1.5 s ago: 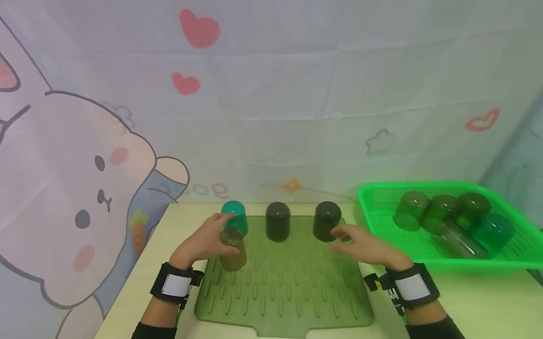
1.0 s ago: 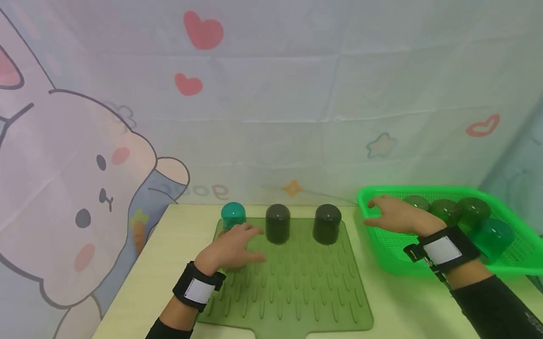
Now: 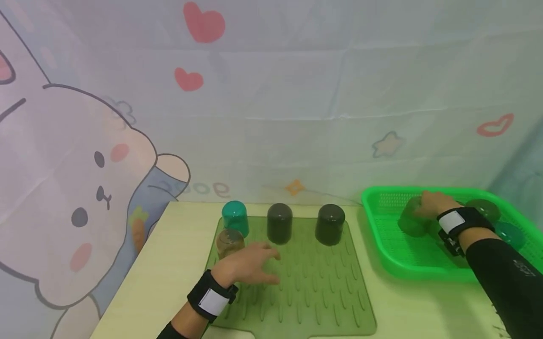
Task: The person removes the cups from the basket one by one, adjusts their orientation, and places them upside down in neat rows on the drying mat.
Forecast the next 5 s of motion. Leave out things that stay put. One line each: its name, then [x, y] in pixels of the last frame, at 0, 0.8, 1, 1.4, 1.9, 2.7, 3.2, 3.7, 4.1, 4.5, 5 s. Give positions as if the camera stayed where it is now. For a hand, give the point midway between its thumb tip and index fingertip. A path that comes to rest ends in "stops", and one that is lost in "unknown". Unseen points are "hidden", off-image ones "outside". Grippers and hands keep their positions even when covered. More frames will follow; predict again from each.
clear brown cup: [415, 217] [410, 220] [409, 223] [406, 221] [401, 218] [367, 244] [331, 259] [326, 261] [322, 261] [320, 264] [297, 250]
left hand: [288, 263] [289, 266] [291, 268] [293, 270] [295, 269] [303, 257] [313, 255] [323, 256] [323, 258] [321, 260] [302, 247]

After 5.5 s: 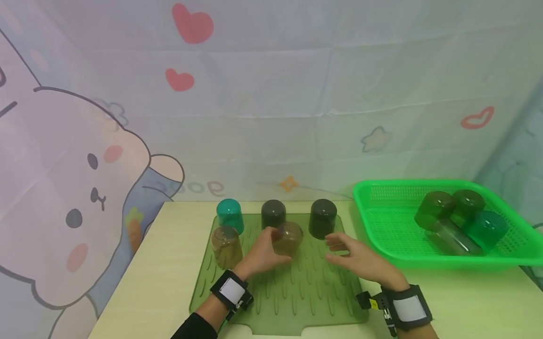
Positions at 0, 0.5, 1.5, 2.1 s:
left hand: [292, 239] [287, 241] [284, 232] unknown

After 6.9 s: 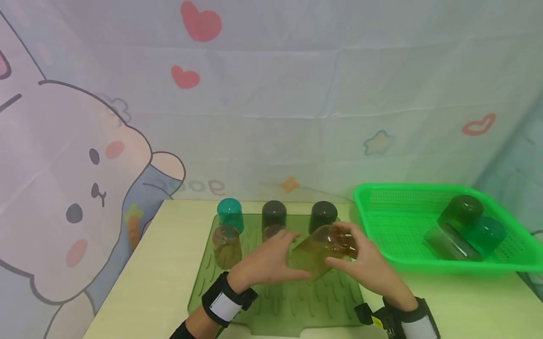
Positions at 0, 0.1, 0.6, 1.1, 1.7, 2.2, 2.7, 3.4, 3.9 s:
clear amber cup: [317, 251] [315, 251] [317, 250] [314, 252] [314, 257] [315, 258] [332, 250] [327, 251] [326, 251]
left hand: [310, 247] [312, 247] [316, 249] [313, 251] [314, 255] [314, 253] [296, 245] [279, 242] [279, 243]
right hand: [332, 233] [330, 233] [330, 234] [332, 233] [325, 238] [324, 242] [337, 235] [325, 237] [323, 236]

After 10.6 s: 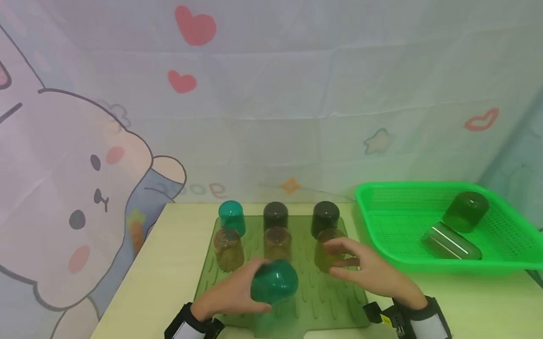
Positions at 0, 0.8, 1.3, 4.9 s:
wide teal cup: [274, 284] [228, 288] [224, 287] [221, 282]
left hand: [281, 274] [239, 273] [237, 273] [285, 280]
right hand: [328, 250] [334, 249] [338, 249] [466, 201]

